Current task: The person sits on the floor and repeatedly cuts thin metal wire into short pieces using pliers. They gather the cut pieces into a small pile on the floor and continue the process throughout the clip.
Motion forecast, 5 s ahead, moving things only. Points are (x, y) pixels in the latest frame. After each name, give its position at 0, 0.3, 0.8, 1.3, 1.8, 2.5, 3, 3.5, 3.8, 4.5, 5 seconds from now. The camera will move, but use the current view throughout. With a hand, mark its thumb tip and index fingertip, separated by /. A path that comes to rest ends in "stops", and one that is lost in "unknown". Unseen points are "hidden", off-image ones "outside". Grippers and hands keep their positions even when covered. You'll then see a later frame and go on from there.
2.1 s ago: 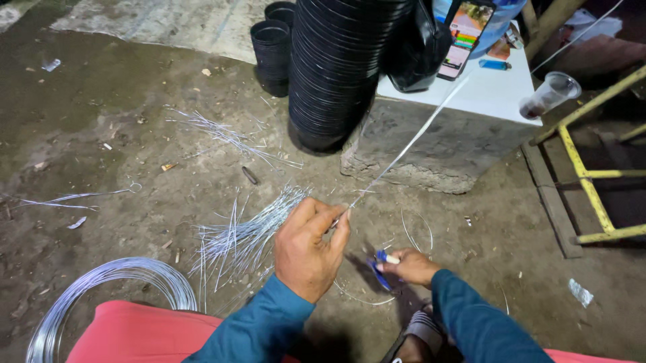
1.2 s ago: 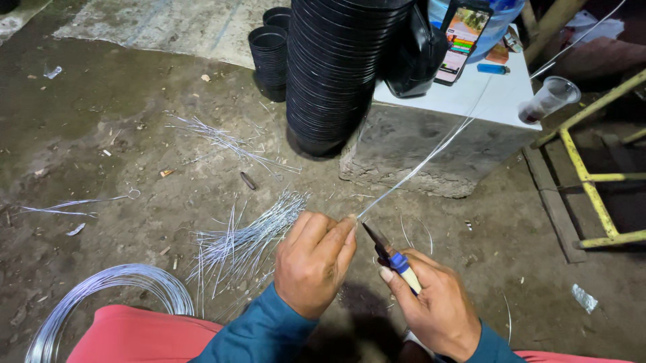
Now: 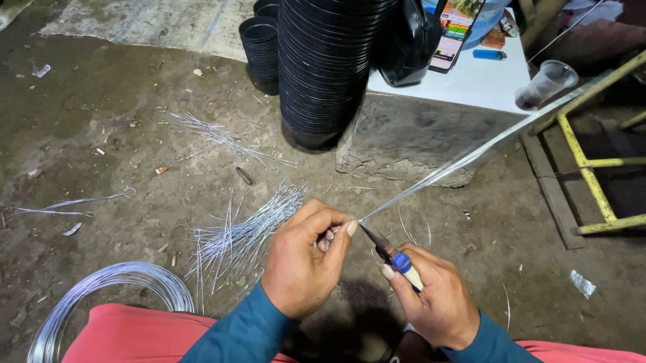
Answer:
blue and white pliers: (395, 257) (392, 254) (386, 258) (386, 258) (387, 257) (387, 254) (386, 255) (386, 257) (385, 258) (393, 250) (403, 236)
bunch of long wire strands: (454, 166) (448, 153) (437, 150) (436, 150) (435, 148) (413, 170) (423, 155) (428, 154) (432, 154) (433, 150) (431, 136)
left hand: (350, 230)/(349, 224) (349, 230)/(346, 225) (350, 228)/(348, 232) (351, 229)/(355, 236) (348, 227)/(357, 237) (353, 239)/(352, 222) (353, 237)/(352, 222) (351, 234)/(351, 225) (353, 231)/(351, 226) (351, 229)/(357, 224) (367, 244)/(375, 240)

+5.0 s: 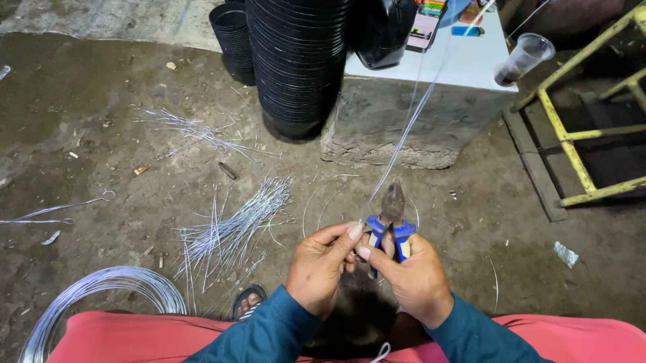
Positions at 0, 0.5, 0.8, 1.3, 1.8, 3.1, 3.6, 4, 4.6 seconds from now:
blue and white pliers: (391, 222) (385, 232) (403, 218) (382, 234) (389, 244) (427, 199) (422, 203) (419, 200) (377, 235)
bunch of long wire strands: (414, 119) (377, 119) (300, 150) (297, 150) (290, 185) (368, 227) (373, 228) (365, 220) (348, 207)
left hand: (355, 233)/(364, 228) (357, 236)/(362, 234) (351, 231)/(358, 232) (350, 228)/(356, 227) (264, 162)/(277, 158) (360, 235)/(365, 227) (368, 237)/(373, 229) (360, 230)/(359, 226) (343, 217)/(343, 215)
right hand: (366, 250)/(388, 258) (368, 259)/(373, 253) (378, 251)/(382, 246) (368, 259)/(371, 248) (378, 270)/(376, 260) (392, 219)/(415, 229) (389, 218)/(398, 223) (395, 216)/(396, 219) (375, 249)/(377, 239)

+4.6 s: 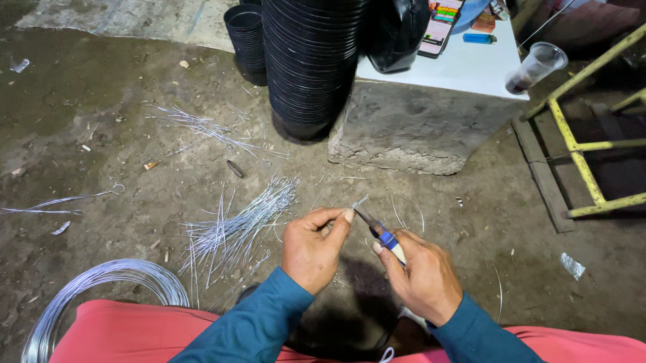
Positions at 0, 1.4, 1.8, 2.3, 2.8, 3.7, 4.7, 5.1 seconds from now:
blue and white pliers: (383, 235) (402, 255) (382, 271) (369, 264) (366, 227) (376, 233) stops
bunch of long wire strands: (354, 207) (282, 203) hidden hidden hidden hidden hidden hidden
bunch of long wire strands: (251, 269) (251, 269) (251, 269) (251, 269) (251, 269) (267, 233) (222, 241) (140, 327)
short curved wire piece: (326, 233) (326, 233) (326, 233) (326, 233) (326, 233) (326, 233) (321, 224) (361, 172)
left hand: (349, 216)/(349, 215) (316, 210)/(323, 204) (288, 173)/(280, 132) (271, 203)/(271, 169) (246, 247)/(244, 240) (259, 245)/(258, 246) (207, 233)/(210, 227) (230, 226)/(228, 220)
right hand: (379, 249)/(382, 240) (409, 267)/(418, 264) (391, 284)/(401, 280) (376, 276)/(383, 273) (374, 248)/(374, 236) (339, 276)/(342, 269) (332, 246)/(334, 244) (371, 194)/(373, 191)

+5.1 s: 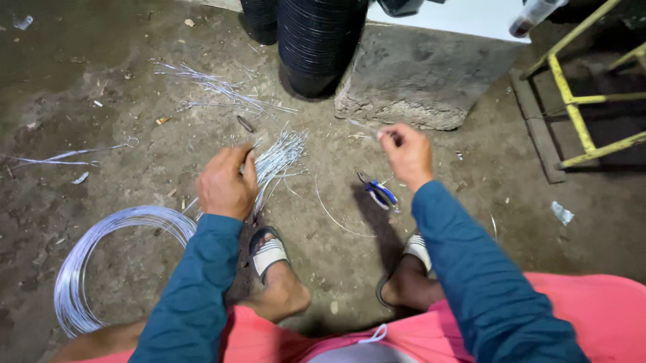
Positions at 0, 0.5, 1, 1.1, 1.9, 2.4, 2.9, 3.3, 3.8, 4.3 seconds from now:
bunch of long wire strands: (197, 200) (336, 191) (353, 222) (362, 231) (372, 221) (308, 156) (233, 157) (213, 172) (221, 172) (224, 178)
short curved wire piece: (365, 128) (377, 171) (375, 197) (357, 265) hidden hidden hidden hidden hidden hidden
left hand: (251, 157)/(249, 152) (338, 197)/(336, 190) (355, 224)/(355, 215) (359, 231)/(361, 222) (401, 268)/(394, 241) (341, 225)/(341, 210) (283, 202)/(282, 181) (241, 190)/(238, 170) (228, 178)/(229, 159) (217, 183)/(222, 166)
right hand: (378, 137)/(380, 135) (384, 180)/(385, 182) (383, 227)/(374, 226) (378, 234)/(369, 234) (388, 257)/(386, 248) (360, 261)/(363, 250) (344, 245)/(345, 243) (349, 251)/(355, 252) (365, 252)/(374, 251) (368, 261)/(375, 261)

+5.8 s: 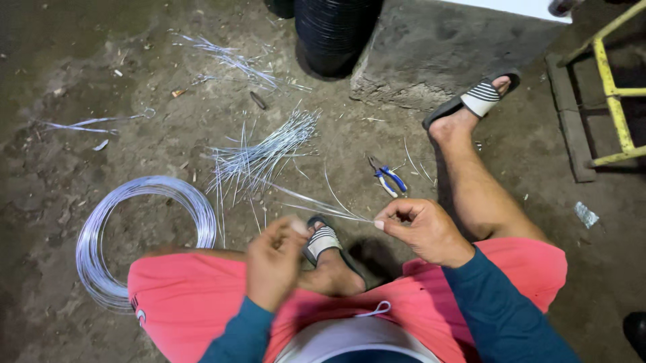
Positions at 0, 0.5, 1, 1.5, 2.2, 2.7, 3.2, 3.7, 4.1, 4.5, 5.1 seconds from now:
bunch of long wire strands: (308, 200) (282, 242) (375, 246) (360, 231) (354, 244) (337, 247) (337, 238) (343, 237) (359, 251) (348, 243) (347, 241)
short curved wire piece: (371, 221) (381, 245) (390, 244) (379, 221) (376, 239) (356, 242) (358, 234) (364, 236) (384, 248) (364, 242) (367, 239)
left hand: (295, 222)/(296, 211) (369, 256)/(375, 245) (374, 252)/(373, 243) (358, 239)/(360, 234) (349, 251)/(353, 239) (347, 246)/(351, 238) (341, 236)/(344, 227) (347, 240)/(349, 234) (356, 254)/(359, 247) (353, 248)/(353, 242) (349, 244)/(348, 237)
right hand: (378, 224)/(379, 228) (387, 247)/(391, 250) (392, 240)/(391, 244) (400, 224)/(390, 217) (369, 223)/(369, 217) (374, 246)/(373, 239) (369, 257)/(360, 252) (363, 247)/(356, 246) (381, 228)/(376, 228) (382, 257)/(376, 253) (373, 259)/(366, 259)

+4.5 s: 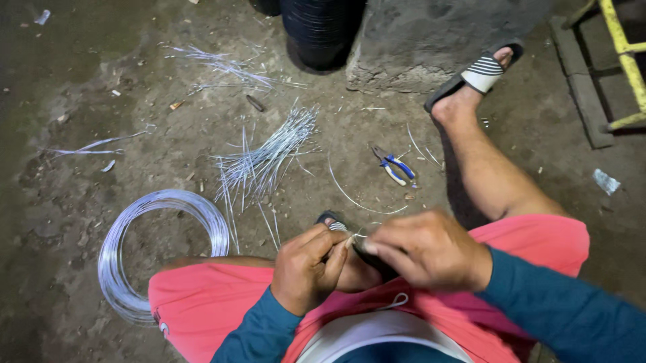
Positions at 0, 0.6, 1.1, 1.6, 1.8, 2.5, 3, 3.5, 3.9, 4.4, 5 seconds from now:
bunch of long wire strands: (343, 240) (342, 238) (347, 239) (346, 230) (341, 215) (343, 197) (367, 212) (443, 181) (356, 164) (324, 190) (411, 248)
short curved wire piece: (359, 237) (362, 233) (364, 236) (362, 218) (358, 207) (348, 165) hidden hidden hidden hidden hidden
left hand: (349, 244)/(348, 238) (345, 240)/(343, 234) (350, 241)/(347, 238) (348, 232)/(350, 226) (337, 207)/(339, 210) (336, 184)/(334, 183) (356, 222)/(356, 220) (256, 230)/(264, 224) (338, 238)/(336, 229) (343, 222)/(345, 221) (350, 238)/(353, 232)
right hand: (379, 249)/(373, 247) (371, 253)/(365, 253) (363, 244)/(356, 247) (364, 250)/(363, 250) (355, 226)/(350, 228) (356, 207)/(346, 210) (395, 188)/(398, 204) (552, 161)/(548, 178) (391, 219)/(392, 221) (362, 245)/(362, 229) (360, 219)/(362, 228)

